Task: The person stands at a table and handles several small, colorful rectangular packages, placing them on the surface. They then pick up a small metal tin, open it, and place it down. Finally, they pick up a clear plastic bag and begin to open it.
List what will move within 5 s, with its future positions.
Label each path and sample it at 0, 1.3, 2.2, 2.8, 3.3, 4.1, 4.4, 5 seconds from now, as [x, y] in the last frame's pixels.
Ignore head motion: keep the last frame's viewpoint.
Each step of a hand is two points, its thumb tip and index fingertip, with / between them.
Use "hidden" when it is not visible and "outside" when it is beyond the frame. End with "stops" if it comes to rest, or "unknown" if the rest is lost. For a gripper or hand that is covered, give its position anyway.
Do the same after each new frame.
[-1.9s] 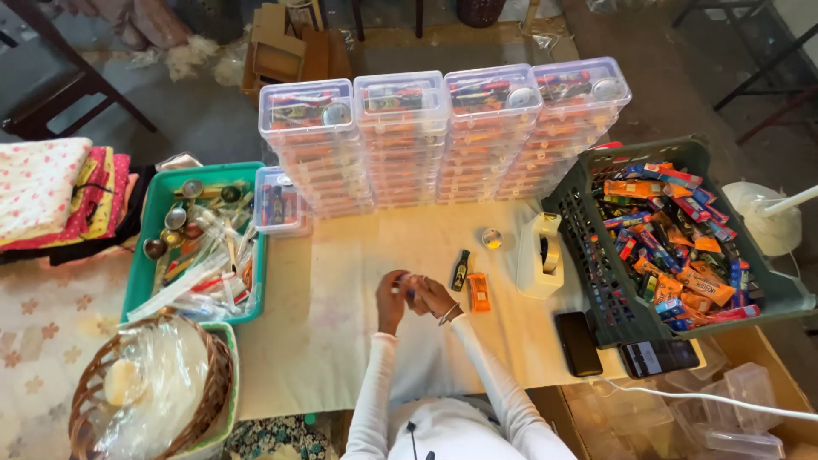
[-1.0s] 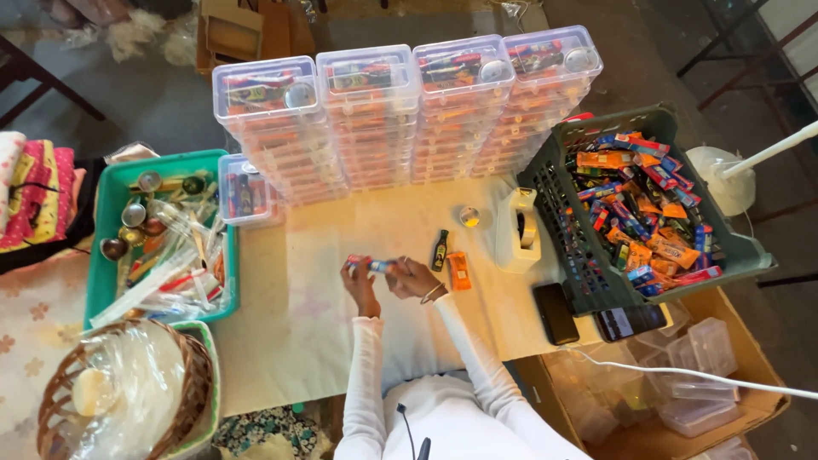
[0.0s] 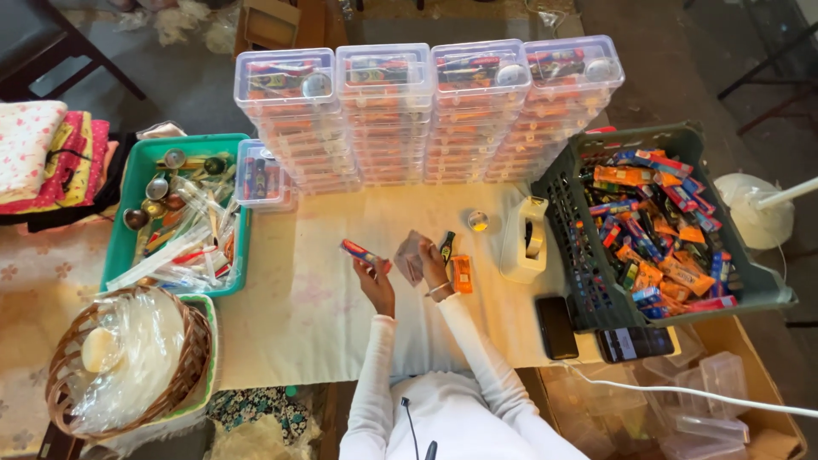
blue and red toothpaste box: [364, 256] [426, 254] [403, 263] [416, 271] [437, 261] stops
small brown wiping cloth: [410, 257] [432, 249] [424, 257] [430, 265] [437, 251] [438, 257] [447, 253] [431, 257]
left hand: [377, 258]/[357, 251] [405, 259]/[412, 269] [383, 252]/[394, 259] [395, 255]/[403, 259] [436, 284]/[431, 268] [433, 286]/[428, 271] [421, 277]/[429, 278] [425, 281]/[426, 281]
right hand: [422, 242]/[416, 239] [457, 233]/[429, 230] [417, 249]/[415, 255] [424, 245]/[412, 275] [464, 239]/[436, 244] [449, 236]/[442, 246] [475, 234]/[453, 241] [433, 242]/[431, 253]

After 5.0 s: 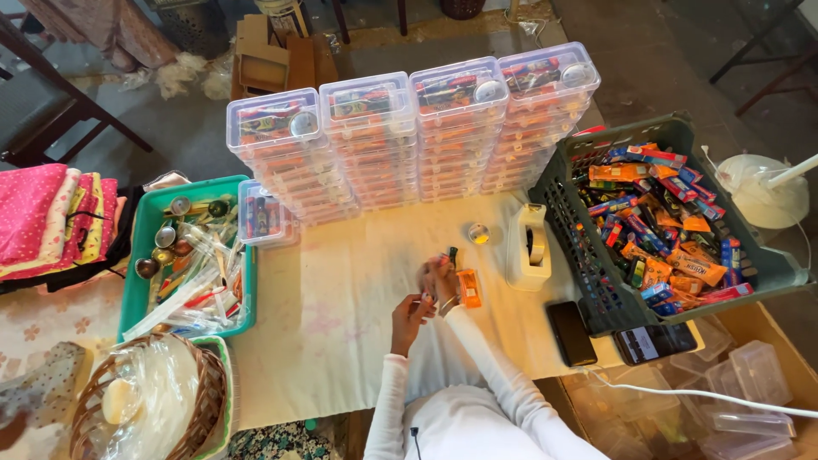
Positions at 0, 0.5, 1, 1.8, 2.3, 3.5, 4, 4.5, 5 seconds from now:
blue and red toothpaste box: [433, 281] [430, 290] [421, 294] [434, 283] [444, 301] [450, 296] [427, 267] [433, 298] [415, 297]
small brown wiping cloth: [431, 275] [435, 272] [437, 277] [435, 286] [446, 281] [454, 276] [433, 295] [445, 302] [431, 297]
left hand: [426, 298]/[428, 298] [421, 294]/[428, 307] [405, 293]/[417, 311] [437, 298]/[435, 302] [434, 301]/[446, 311] [440, 302]/[452, 317] [426, 304]/[428, 302] [417, 293]/[419, 284] [401, 290]/[399, 289]
right hand: [431, 260]/[430, 270] [444, 247]/[436, 257] [435, 255]/[433, 265] [432, 261]/[437, 277] [450, 254]/[451, 257] [468, 250]/[463, 260] [415, 281]/[423, 281] [433, 322]/[441, 311] [423, 311]/[427, 291]

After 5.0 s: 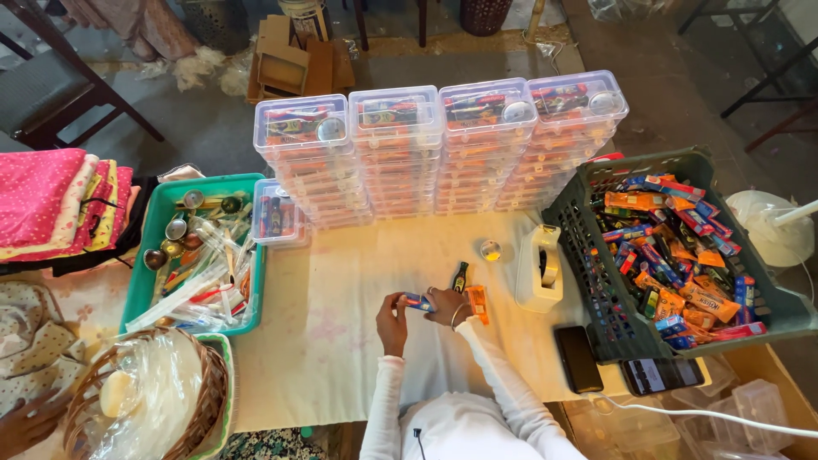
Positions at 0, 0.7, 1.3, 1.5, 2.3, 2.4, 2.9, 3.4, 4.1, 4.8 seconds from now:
blue and red toothpaste box: [417, 303] [426, 300] [441, 284] [445, 301] [447, 300] [446, 302] [428, 278] [424, 301] [439, 303] [428, 301]
small brown wiping cloth: [432, 304] [444, 283] [440, 292] [457, 283] [463, 279] [463, 280] [437, 300] [432, 302] [454, 280] [451, 306]
left hand: [403, 296]/[401, 294] [407, 298]/[413, 300] [437, 311]/[438, 311] [443, 318]/[440, 305] [430, 305]/[441, 321] [430, 306]/[442, 322] [414, 304]/[404, 290] [426, 303]/[420, 293] [426, 306]/[438, 311] [415, 311]/[413, 303]
right hand: [424, 317]/[428, 298] [427, 286]/[442, 282] [430, 275]/[436, 276] [464, 259]/[467, 266] [478, 256]/[473, 268] [479, 256]/[474, 266] [416, 295]/[427, 290] [418, 313]/[426, 294] [447, 272]/[449, 271] [445, 286]/[451, 306]

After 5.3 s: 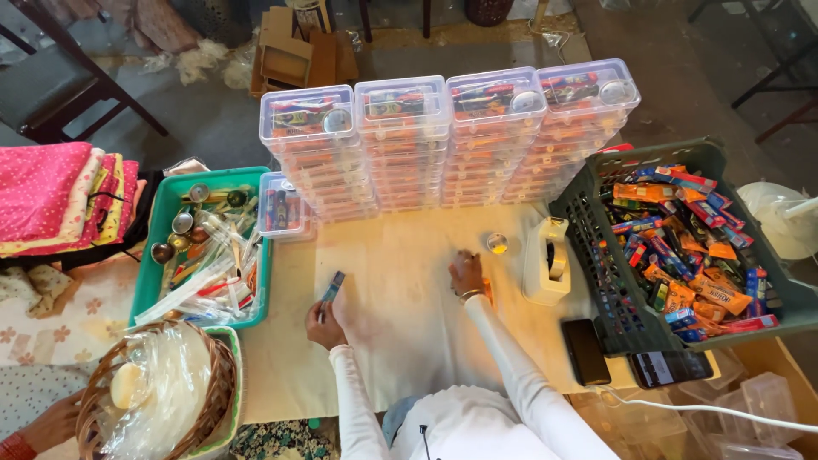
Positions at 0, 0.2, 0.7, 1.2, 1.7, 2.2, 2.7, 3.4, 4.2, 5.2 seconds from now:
small dark green bottle-shaped pack: [461, 267] [454, 274] [432, 276] [427, 296] [429, 288] [420, 287] [413, 285] [400, 287] hidden [421, 302]
small brown wiping cloth: [458, 275] [453, 279] [437, 284] [429, 269] [451, 286] [436, 290] [434, 288] [429, 293] [434, 284] [433, 305]
left hand: [329, 300]/[320, 299] [340, 299]/[328, 294] [429, 292]/[427, 282] [418, 291]/[425, 283] [409, 289]/[413, 276] [403, 289]/[403, 274] [402, 291]/[395, 279] [402, 294]/[396, 286] [424, 302]/[431, 295] [424, 297]/[423, 287]
right hand: [450, 263]/[460, 249] [450, 285]/[448, 270] [437, 271]/[436, 260] [425, 282]/[418, 266] [449, 270]/[448, 281] [428, 279]/[430, 290] [426, 279]/[428, 280] [426, 294]/[423, 286] [424, 284]/[423, 281] [428, 277]/[432, 300]

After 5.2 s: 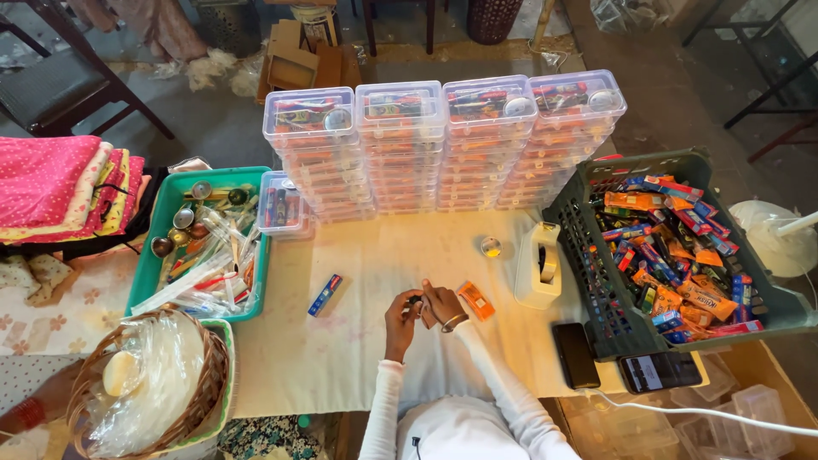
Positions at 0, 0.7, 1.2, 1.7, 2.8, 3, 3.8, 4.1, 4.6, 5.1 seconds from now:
left hand: [419, 302]/[418, 292] [414, 296]/[407, 305] [407, 289]/[406, 288] [417, 296]/[419, 285] [413, 295]/[412, 296] [399, 292]/[401, 289] [413, 298]/[414, 283] [428, 311]/[432, 289] [417, 301]/[414, 286] [400, 296]/[398, 283]
right hand: [424, 282]/[428, 306] [421, 322]/[435, 307] [414, 314]/[424, 314] [426, 308]/[431, 301] [420, 316]/[424, 307] [417, 315]/[429, 313] [426, 307]/[425, 306] [424, 319]/[427, 312] [422, 319]/[428, 303] [432, 283]/[432, 310]

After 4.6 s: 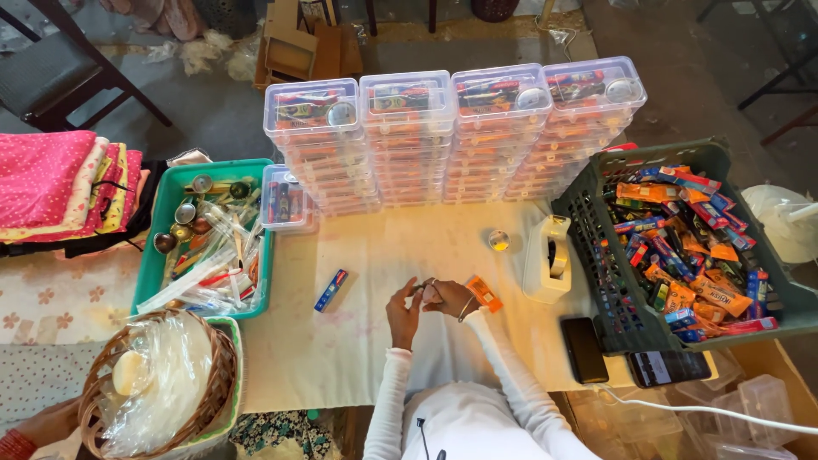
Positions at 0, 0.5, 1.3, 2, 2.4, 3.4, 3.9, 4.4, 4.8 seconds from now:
small dark green bottle-shaped pack: [418, 289] [417, 290] [422, 273] [445, 292] [439, 292] [437, 290] [408, 271] [411, 297] [403, 294]
small brown wiping cloth: [431, 294] [436, 294] [426, 282] [454, 274] [448, 276] [442, 279] [420, 292] stops
left hand: [418, 292]/[415, 277] [401, 286]/[399, 273] [426, 294]/[418, 280] [443, 298]/[435, 286] [428, 289]/[444, 300] [437, 301]/[421, 292] [398, 289]/[380, 267] [415, 292]/[412, 287] [391, 285]/[390, 278]
right hand: [423, 309]/[429, 294] [434, 273]/[434, 300] [430, 271]/[424, 265] [463, 253]/[457, 256] [461, 255]/[455, 260] [447, 259]/[442, 262] [412, 288]/[409, 291] [408, 307]/[418, 302] [408, 305]/[414, 309]

